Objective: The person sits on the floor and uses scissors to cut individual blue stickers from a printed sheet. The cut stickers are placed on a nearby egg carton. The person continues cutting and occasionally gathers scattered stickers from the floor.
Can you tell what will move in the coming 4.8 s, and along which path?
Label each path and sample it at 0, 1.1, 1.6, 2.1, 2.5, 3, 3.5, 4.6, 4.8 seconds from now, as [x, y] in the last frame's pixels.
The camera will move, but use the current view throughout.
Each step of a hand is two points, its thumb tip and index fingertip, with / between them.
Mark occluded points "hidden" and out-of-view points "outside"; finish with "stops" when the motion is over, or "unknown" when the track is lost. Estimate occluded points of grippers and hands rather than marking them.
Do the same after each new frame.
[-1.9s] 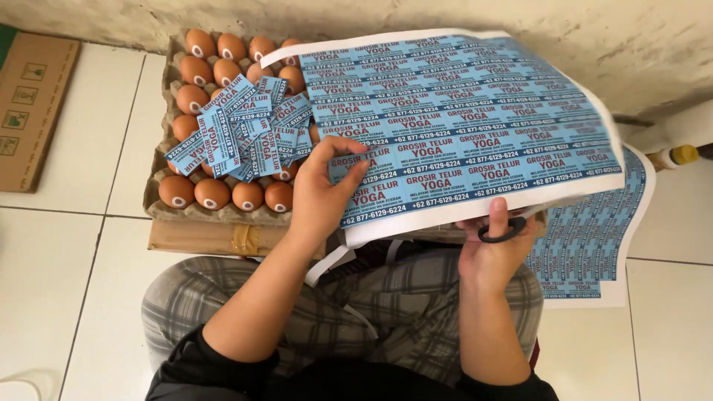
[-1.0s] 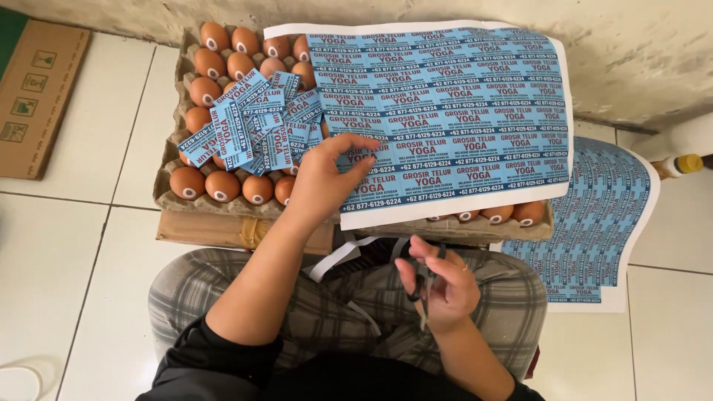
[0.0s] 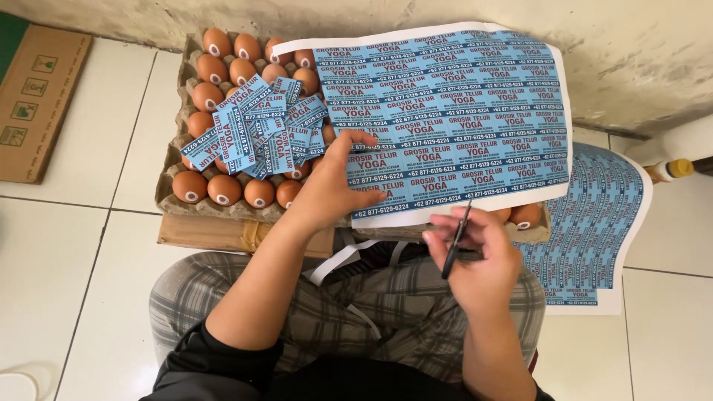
black-handled scissors: [456, 239] [446, 216] [411, 235] [412, 233] [412, 227] stops
large blue sticker sheet: [446, 119] [463, 107] [454, 103] stops
left hand: [384, 197]/[375, 138] [391, 187]/[394, 135] [376, 168]/[376, 120] [377, 168]/[375, 118] [381, 170]/[379, 119] [386, 173]/[382, 122] [381, 171]/[378, 120] [383, 175]/[378, 124] [384, 174]/[379, 127]
right hand: [424, 233]/[453, 210] [413, 215]/[457, 193] [398, 245]/[396, 237] [401, 238]/[400, 234] [401, 231]/[400, 227] [399, 230]/[399, 224] stops

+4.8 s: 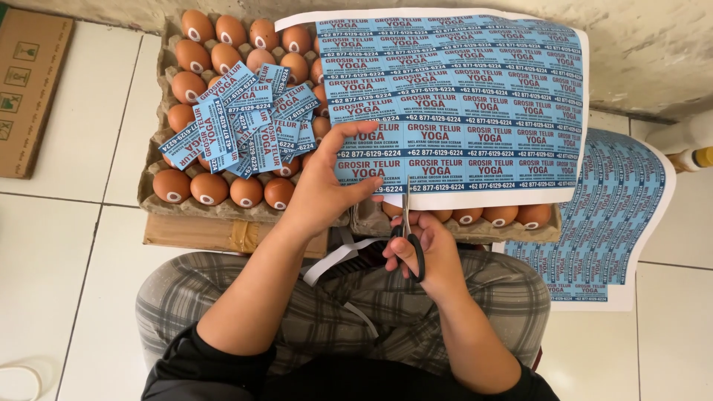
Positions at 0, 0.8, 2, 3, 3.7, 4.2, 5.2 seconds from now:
left hand: [373, 178]/[367, 126] [373, 180]/[367, 123] [373, 180]/[369, 122] [383, 187]/[380, 131] [383, 189]/[382, 133] [384, 189]/[383, 133] [389, 190]/[367, 103]

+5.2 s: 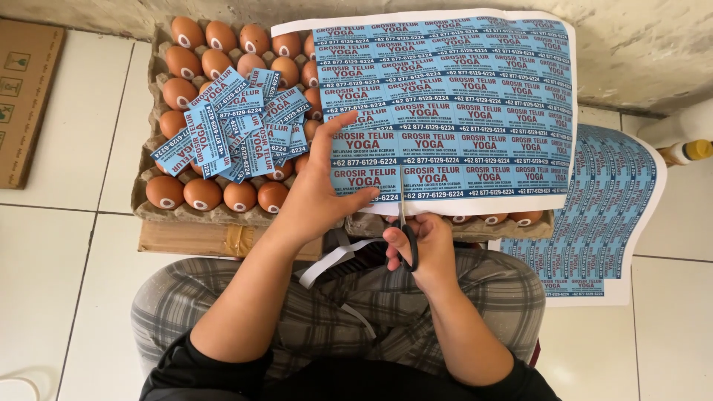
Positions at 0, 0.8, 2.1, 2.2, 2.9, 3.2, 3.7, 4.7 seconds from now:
black-handled scissors: [403, 223] [444, 282] [394, 211] [394, 210] [394, 213] stops
left hand: [379, 191]/[355, 106] [354, 165]/[341, 137] [352, 168]/[352, 146] [351, 167]/[352, 146] [354, 172]/[354, 151] [354, 173]/[354, 152] [357, 176]/[358, 158] [362, 181]/[364, 152]
right hand: [383, 229]/[389, 224] [418, 313]/[428, 233] [397, 221]/[388, 211] [396, 221]/[386, 210] [399, 221]/[386, 213] [396, 229]/[389, 213] [390, 236]/[389, 215] [396, 234]/[387, 215]

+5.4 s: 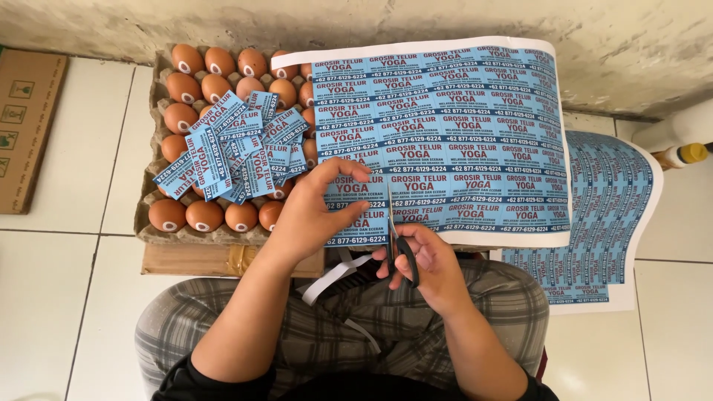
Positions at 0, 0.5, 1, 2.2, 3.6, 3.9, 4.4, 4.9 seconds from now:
right hand: [396, 257]/[389, 234] [399, 256]/[389, 234] [396, 255]/[391, 233] [394, 255]/[393, 236] [393, 245]/[389, 236] [390, 242]/[386, 233] [392, 237]/[387, 234] [392, 236]/[386, 234]

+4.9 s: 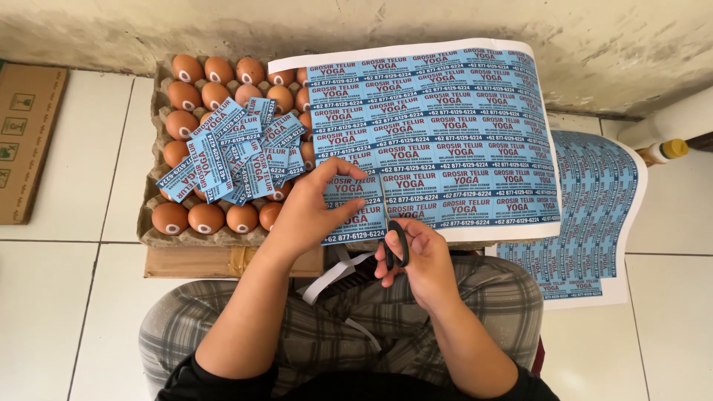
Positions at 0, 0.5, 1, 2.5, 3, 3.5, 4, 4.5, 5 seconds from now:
black-handled scissors: [390, 225] [393, 222] [398, 220] [498, 182] [493, 188] [492, 179] [469, 196] [475, 199] [463, 206]
small blue two-sticker piece: hidden hidden [358, 198] [448, 167] [444, 171] [435, 170] [410, 189] [402, 207] [394, 190]
left hand: [361, 202]/[363, 171] [351, 197]/[345, 160] [330, 195]/[330, 166] unknown
right hand: [388, 231]/[382, 230] [390, 226]/[385, 227] [396, 215]/[389, 225] [464, 190]/[485, 170] [461, 191]/[481, 172] [456, 190]/[478, 163] [430, 203]/[455, 170] [434, 201]/[461, 177] [423, 206]/[448, 182]

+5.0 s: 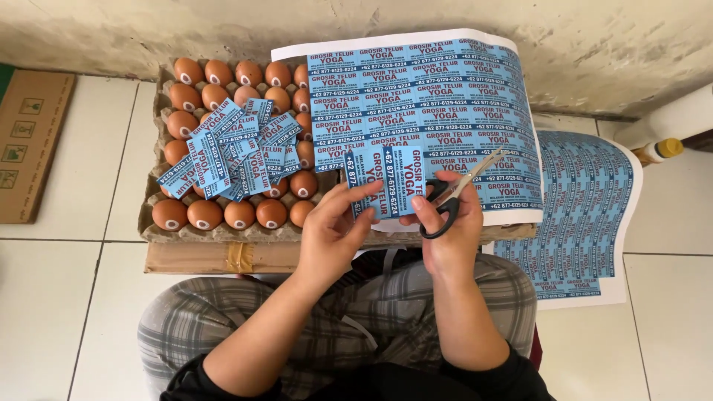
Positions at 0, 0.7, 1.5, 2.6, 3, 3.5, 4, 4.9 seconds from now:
black-handled scissors: [453, 197] [445, 197] [445, 195] [433, 172] [426, 171] [385, 227] [390, 234] [393, 233]
small blue two-sticker piece: [385, 182] [384, 184] [380, 181] [364, 201] [358, 192] [331, 184] [341, 196] [344, 201]
left hand: [371, 211]/[374, 186] [371, 213]/[368, 182] [367, 209]/[355, 166] [348, 203]/[352, 193] [357, 198]/[356, 169] [347, 195]/[331, 162] [357, 205]/[346, 172] [357, 210]/[349, 181]
right hand: [414, 198]/[439, 175] [408, 204]/[427, 176] [414, 200]/[430, 175] [397, 189]/[417, 155] [392, 184]/[410, 158] [366, 251]/[381, 214] [366, 254]/[381, 221] [368, 249]/[382, 222]

